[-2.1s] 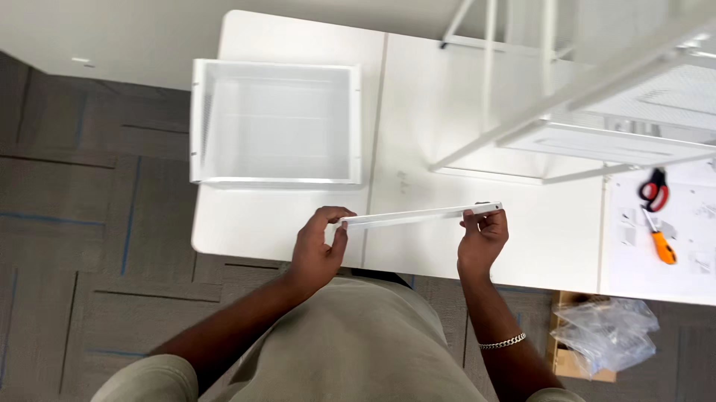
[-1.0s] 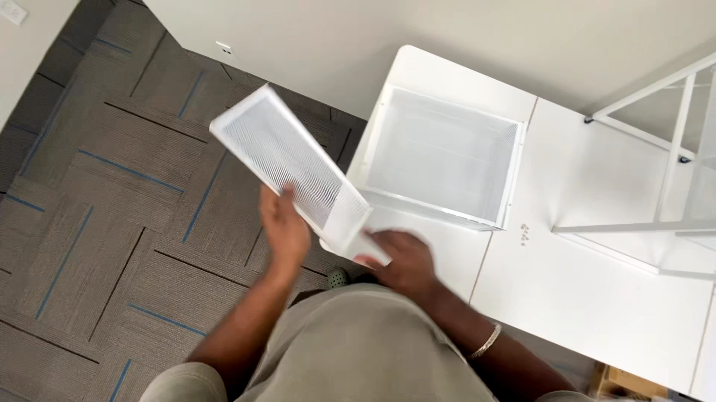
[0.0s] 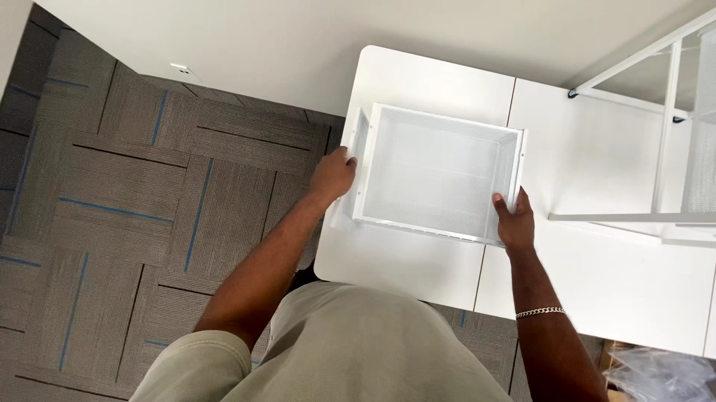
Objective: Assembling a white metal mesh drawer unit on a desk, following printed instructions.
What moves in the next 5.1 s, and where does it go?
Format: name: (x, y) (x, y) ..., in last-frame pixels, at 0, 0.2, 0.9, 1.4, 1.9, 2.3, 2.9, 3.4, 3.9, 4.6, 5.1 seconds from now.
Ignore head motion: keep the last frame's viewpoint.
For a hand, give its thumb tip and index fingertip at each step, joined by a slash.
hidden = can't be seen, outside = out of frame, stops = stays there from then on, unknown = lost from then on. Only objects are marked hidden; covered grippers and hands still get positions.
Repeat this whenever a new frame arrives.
white mesh drawer basket: (436, 173) (439, 174) (440, 169) (439, 160) (439, 156) (436, 156) (436, 155) (434, 155) (432, 162) (436, 167) (437, 167)
white mesh drawer end panel: (351, 165) (358, 160) (366, 157) (366, 144) (366, 136) (357, 133) (363, 135) (364, 135) (356, 131) (352, 108) (366, 120)
white mesh drawer end panel: (515, 186) (515, 187) (516, 184) (515, 179) (513, 177) (513, 175) (512, 176) (509, 180) (498, 182) (492, 186) (490, 186)
left hand: (353, 159)/(344, 153) (361, 149)/(352, 143) (371, 147)/(362, 138) (362, 153)/(360, 146) (360, 146)/(358, 137) (350, 141)/(351, 134) (357, 139)/(358, 132) (358, 143)/(354, 129) (358, 125)/(352, 127) (347, 115)/(351, 123) (353, 134)/(359, 123)
right hand: (493, 191)/(513, 181) (494, 192)/(514, 183) (493, 188)/(512, 180) (491, 186)/(509, 182) (489, 184)/(508, 178) (490, 183)/(510, 176) (490, 185)/(511, 177) (516, 171)/(516, 180) (483, 114)/(521, 115) (473, 123)/(499, 128) (469, 121)/(500, 125)

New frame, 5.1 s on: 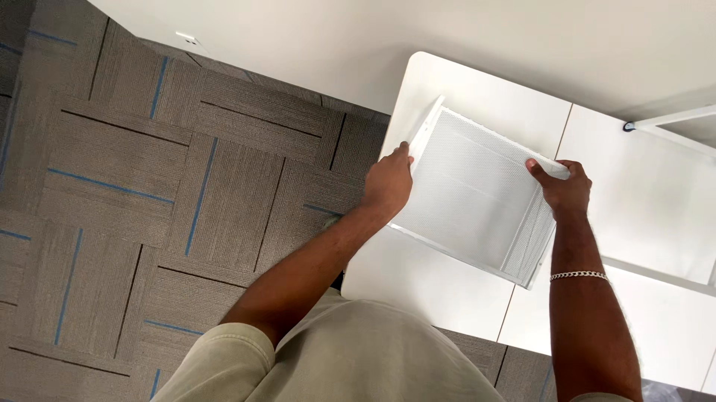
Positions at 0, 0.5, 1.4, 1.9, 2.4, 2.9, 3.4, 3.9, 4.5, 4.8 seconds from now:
white mesh drawer end panel: (416, 147) (406, 145) (406, 143) (415, 155) (410, 159) (405, 159) (402, 167) (398, 162) (410, 167) (406, 165)
left hand: (401, 163)/(406, 148) (397, 160)/(390, 145) (386, 161)/(390, 139) (394, 178)/(399, 146) (403, 171)/(416, 138) (399, 165)/(414, 134) (414, 168)/(416, 138) (430, 120)/(432, 106) (402, 255)/(416, 180) (385, 231)/(407, 196)

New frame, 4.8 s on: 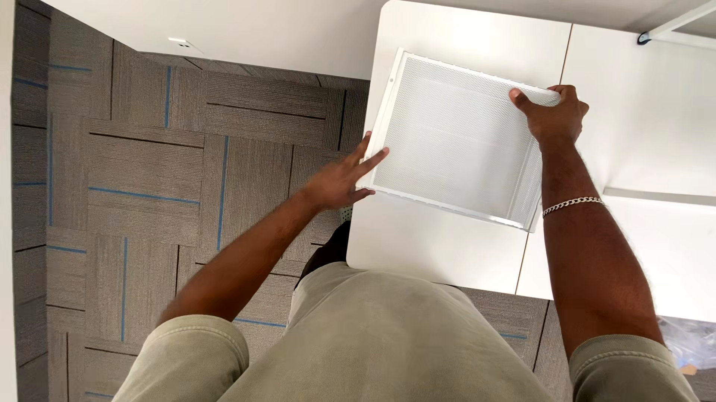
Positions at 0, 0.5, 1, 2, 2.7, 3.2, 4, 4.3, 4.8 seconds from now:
white mesh drawer basket: (464, 140) (463, 138) (460, 138) (479, 150) stops
white mesh drawer end panel: (381, 118) (381, 116) (380, 115) (385, 139) stops
white mesh drawer end panel: (533, 171) (534, 168) (532, 169) (562, 156) (562, 156) (562, 156) (562, 156) (562, 156) (583, 158)
left hand: (372, 191)/(387, 151) (377, 190)/(388, 149) (380, 196)/(369, 132) (371, 159)/(373, 145) (509, 201)/(519, 188) (583, 212)/(588, 203) (578, 189)/(577, 198) (587, 178)/(584, 186) (602, 172)/(605, 175)
right hand: (513, 96)/(547, 94) (508, 92)/(545, 91) (510, 92)/(547, 90) (577, 152)/(576, 142) (577, 214)/(577, 204) (588, 217)/(588, 213) (590, 227)/(593, 221) (592, 225)/(591, 218) (577, 208)/(586, 198)

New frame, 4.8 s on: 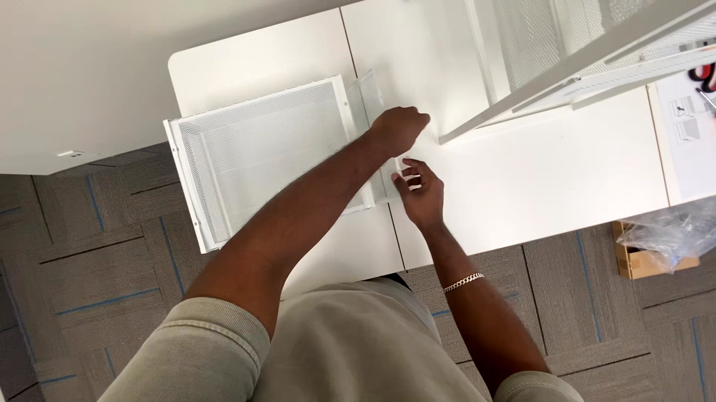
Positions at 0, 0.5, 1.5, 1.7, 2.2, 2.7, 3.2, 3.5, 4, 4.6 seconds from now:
white mesh drawer basket: (266, 160) (266, 160) (283, 161) (284, 161) (280, 161) (283, 161) (282, 160) (281, 162) (293, 160) (293, 160)
white mesh drawer end panel: (189, 185) (189, 185) (199, 182) (201, 182) (198, 183) (202, 181) (201, 180) (200, 182) (208, 178) (207, 178)
white mesh drawer end panel: (378, 128) (368, 135) (368, 142) (369, 142) (368, 141) (371, 141) (370, 140) (365, 142) (378, 141) (379, 140)
small screw: hidden (323, 95) (195, 171) (199, 172) (198, 172) (198, 171) (199, 172) (201, 172) (203, 165) (195, 166)
left hand: (408, 133)/(414, 133) (316, 100)/(324, 90) (185, 172)/(200, 171) (189, 172)/(205, 171) (189, 173)/(205, 172) (189, 173)/(204, 172) (194, 173)/(206, 173) (194, 175)/(207, 174) (196, 168)/(210, 167) (187, 167)/(193, 160)
right hand: (396, 175)/(404, 162) (382, 185)/(386, 165) (373, 180)/(378, 154) (371, 175)/(377, 150) (371, 176)/(373, 149) (369, 174)/(378, 150) (368, 175)/(377, 154) (369, 163)/(369, 155) (387, 163)/(384, 141) (387, 166)/(385, 146)

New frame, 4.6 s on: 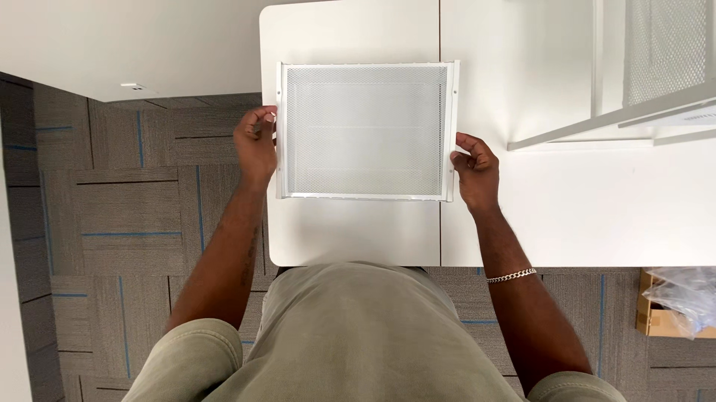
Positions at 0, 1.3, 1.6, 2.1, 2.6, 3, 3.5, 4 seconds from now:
small screw: hidden (476, 150) (467, 129) (461, 94) (455, 84) (455, 82) (454, 82) (459, 87)
right hand: (456, 157)/(459, 137) (474, 154)/(477, 147) (474, 129)/(470, 128) (462, 95)/(455, 94) (457, 84)/(456, 85) (461, 79)/(456, 83) (458, 83)/(453, 81) (465, 90)/(459, 85)

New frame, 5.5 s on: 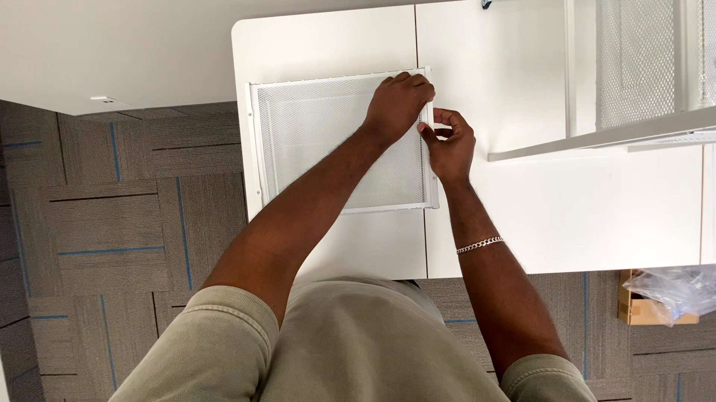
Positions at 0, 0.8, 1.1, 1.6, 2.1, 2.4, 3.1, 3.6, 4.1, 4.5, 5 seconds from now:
white mesh drawer end panel: (255, 151) (255, 151) (255, 151) (243, 158) (247, 157) stops
left hand: (419, 99)/(425, 100) (426, 117)/(429, 102) (426, 119)/(431, 105) (219, 108)/(241, 124) (247, 119)/(240, 102) (242, 123)/(235, 106) (248, 137)/(241, 121) (256, 138)/(241, 116) stops
right hand: (419, 123)/(433, 114) (426, 124)/(432, 110) (428, 124)/(433, 111) (423, 123)/(431, 110) (419, 122)/(427, 93) (426, 93)/(422, 99) (420, 96)/(419, 93) (420, 96)/(422, 94) (439, 110)/(435, 103) (465, 163)/(462, 160) (472, 157)/(466, 155)

